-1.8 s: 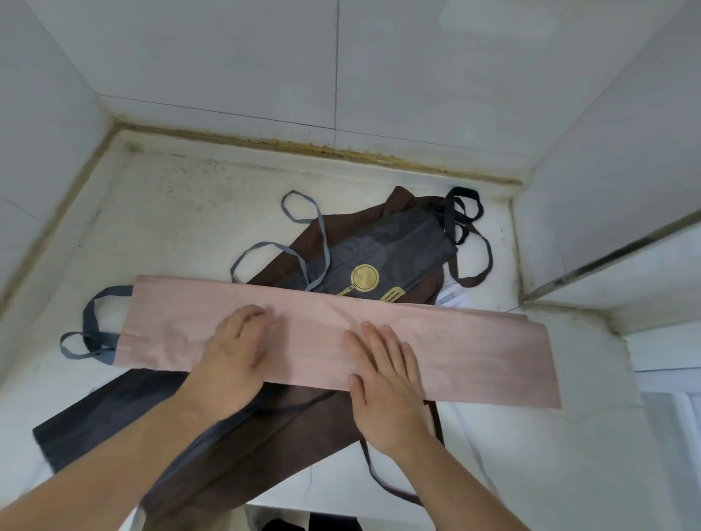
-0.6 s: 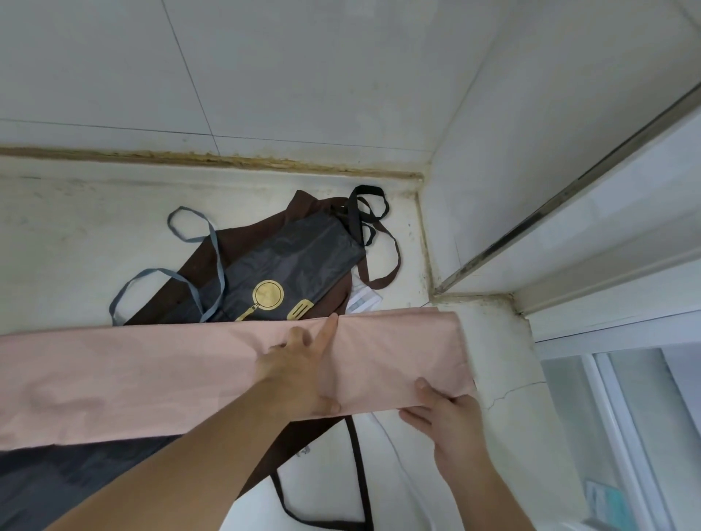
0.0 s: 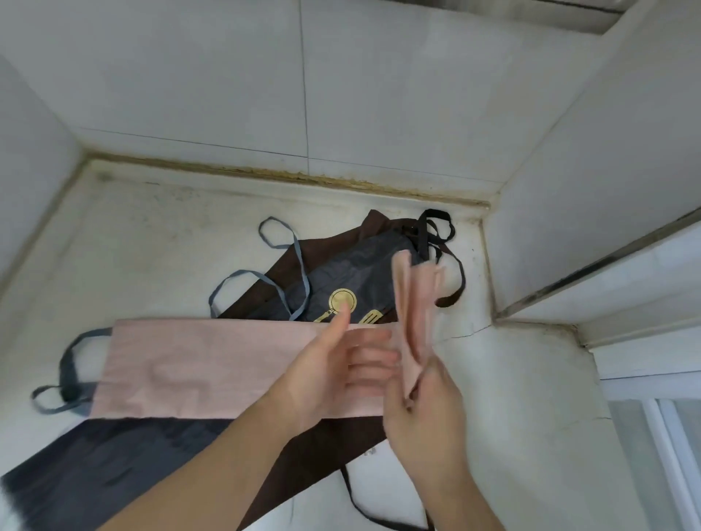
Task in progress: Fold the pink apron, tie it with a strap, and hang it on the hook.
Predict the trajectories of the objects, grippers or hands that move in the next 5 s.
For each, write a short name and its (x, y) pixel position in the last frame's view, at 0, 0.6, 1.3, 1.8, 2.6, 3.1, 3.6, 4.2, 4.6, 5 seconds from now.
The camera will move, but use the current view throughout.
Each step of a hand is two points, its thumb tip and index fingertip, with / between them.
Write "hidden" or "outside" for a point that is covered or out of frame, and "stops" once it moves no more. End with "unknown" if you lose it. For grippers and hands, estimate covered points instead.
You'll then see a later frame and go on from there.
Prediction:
pink apron with blue straps: (279, 367) (246, 374) (244, 372) (247, 380) (228, 388) (228, 388) (234, 389) (267, 395) stops
left hand: (354, 304)/(391, 341) (194, 386)/(218, 359) (163, 346)/(149, 374) (146, 359)/(142, 374) (196, 391)/(192, 351) (218, 393)/(208, 343) (244, 427)/(251, 364) (278, 446)/(269, 343) stops
right hand: (395, 373)/(400, 354) (358, 398)/(371, 367) (351, 400)/(356, 376) (350, 412)/(359, 391) (275, 385)/(282, 347) (282, 381)/(302, 342) (328, 398)/(334, 396) (304, 412)/(337, 393) (303, 434)/(317, 425) (288, 433)/(308, 413)

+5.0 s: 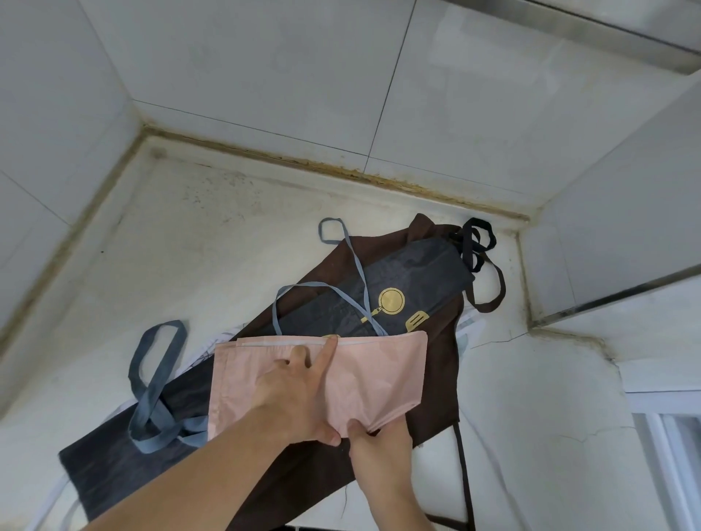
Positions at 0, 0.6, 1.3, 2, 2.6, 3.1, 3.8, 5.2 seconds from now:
pink apron with blue straps: (323, 388) (284, 379) (275, 398) (321, 391) (282, 395) (282, 403) (263, 404) (265, 403)
left hand: (345, 436)/(334, 332) (283, 340)/(299, 352) (245, 392)/(257, 382) (345, 398)/(348, 371) (293, 375)/(301, 375) (240, 315)/(287, 344) (229, 369)/(232, 371) (241, 419)/(232, 370)
right hand: (347, 423)/(367, 405) (320, 453)/(313, 375) (317, 427)/(327, 404) (384, 402)/(383, 402) (323, 436)/(311, 410) (339, 457)/(322, 408) (295, 391)/(294, 397) (305, 410)/(309, 363)

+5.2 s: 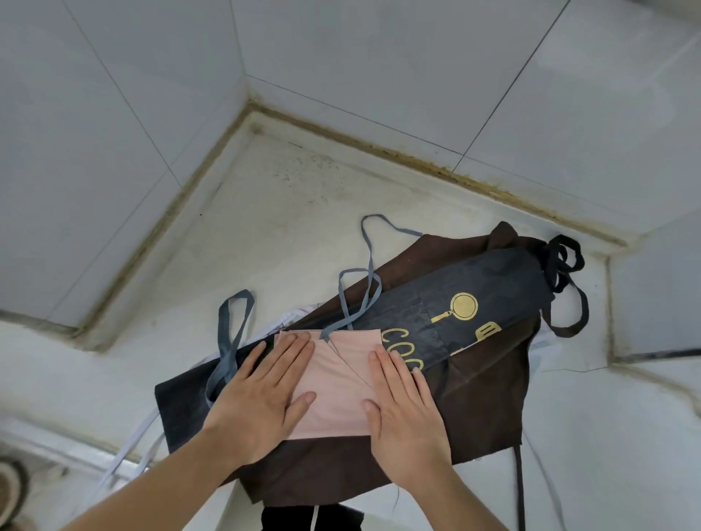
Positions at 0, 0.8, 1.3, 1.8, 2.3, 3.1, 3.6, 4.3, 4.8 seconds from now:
pink apron with blue straps: (332, 383) (327, 378) (329, 365) (325, 357) (327, 354) (334, 353) (341, 356) (506, 398) hidden
left hand: (309, 394)/(304, 345) (302, 427)/(319, 395) (296, 395)/(303, 387) (293, 343)/(286, 330) (290, 334)/(277, 337) (313, 348)/(316, 346) (324, 344)/(313, 348) (505, 336)/(473, 354) unknown
right hand: (369, 399)/(379, 353) (350, 410)/(351, 405) (369, 391)/(369, 396) (362, 346)/(366, 334) (361, 339)/(374, 332) (351, 345)/(366, 323) (373, 348)/(373, 333) (571, 296)/(561, 309) unknown

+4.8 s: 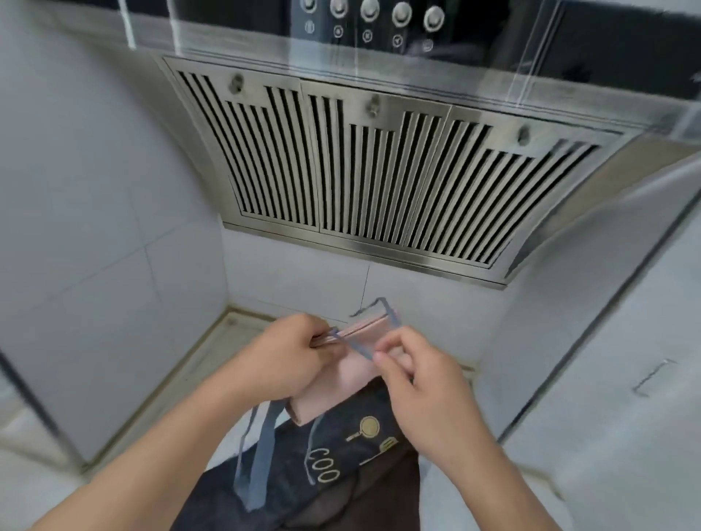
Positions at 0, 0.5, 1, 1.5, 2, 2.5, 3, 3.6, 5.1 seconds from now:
pink apron with blue straps: (342, 372) (448, 458) outside outside (440, 479) outside outside outside outside
left hand: (343, 343)/(319, 358) (456, 438)/(457, 431) outside (464, 504)/(446, 521) (435, 431)/(418, 459) outside (451, 529)/outside (442, 507)/(412, 526) outside
right hand: (377, 353)/(379, 363) (462, 490)/(452, 479) (512, 467)/(499, 459) (501, 445)/(483, 462) (533, 443)/(490, 431) (533, 370)/(529, 391) (458, 492)/(448, 477) (451, 462)/(456, 468) outside

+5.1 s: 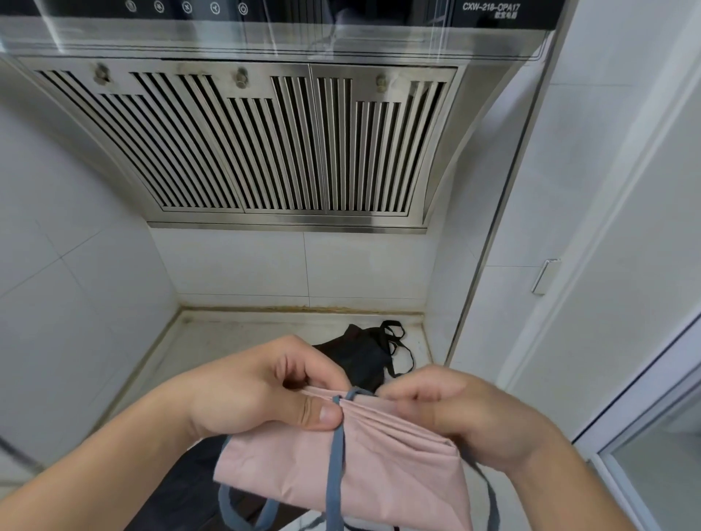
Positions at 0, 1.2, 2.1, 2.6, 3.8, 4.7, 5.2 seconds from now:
pink apron with blue straps: (342, 458) (365, 424) (352, 448) (336, 382) (302, 420) (226, 452) (223, 453)
left hand: (337, 414)/(346, 425) (374, 383)/(347, 412) (367, 419)/(333, 429) (330, 350)/(330, 363) (291, 375)/(302, 390) (231, 439)/(232, 452) (227, 433)/(235, 444)
right hand: (383, 399)/(383, 437) (357, 347)/(358, 357) (370, 373)/(384, 400) (350, 409)/(350, 409) (320, 479)/(290, 430) (228, 432)/(222, 436) (224, 414)/(218, 415)

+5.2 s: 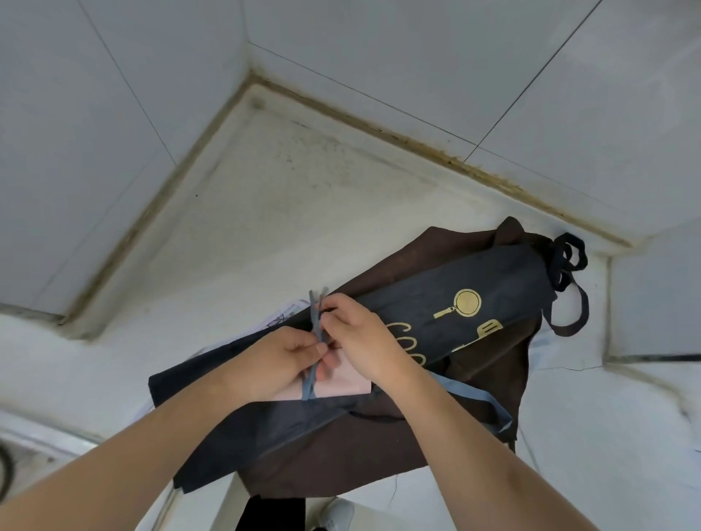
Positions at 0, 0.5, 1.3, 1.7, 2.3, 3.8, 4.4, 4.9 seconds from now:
pink apron with blue straps: (315, 378) (306, 373) (316, 375) (317, 379) (323, 382) (362, 358) (342, 408) (344, 408)
left hand: (322, 344)/(333, 366) (321, 335)/(310, 359) (323, 351)/(307, 377) (321, 353)/(309, 380) (263, 339)/(268, 359) (328, 369)/(347, 372) (333, 379)/(327, 403) (343, 388)/(350, 410)
right hand: (324, 317)/(312, 314) (331, 367)/(321, 382) (320, 370)/(328, 382) (335, 376)/(348, 398) (408, 380)/(416, 403) (381, 383)/(368, 384) (367, 413)/(371, 423) (361, 395)/(356, 411)

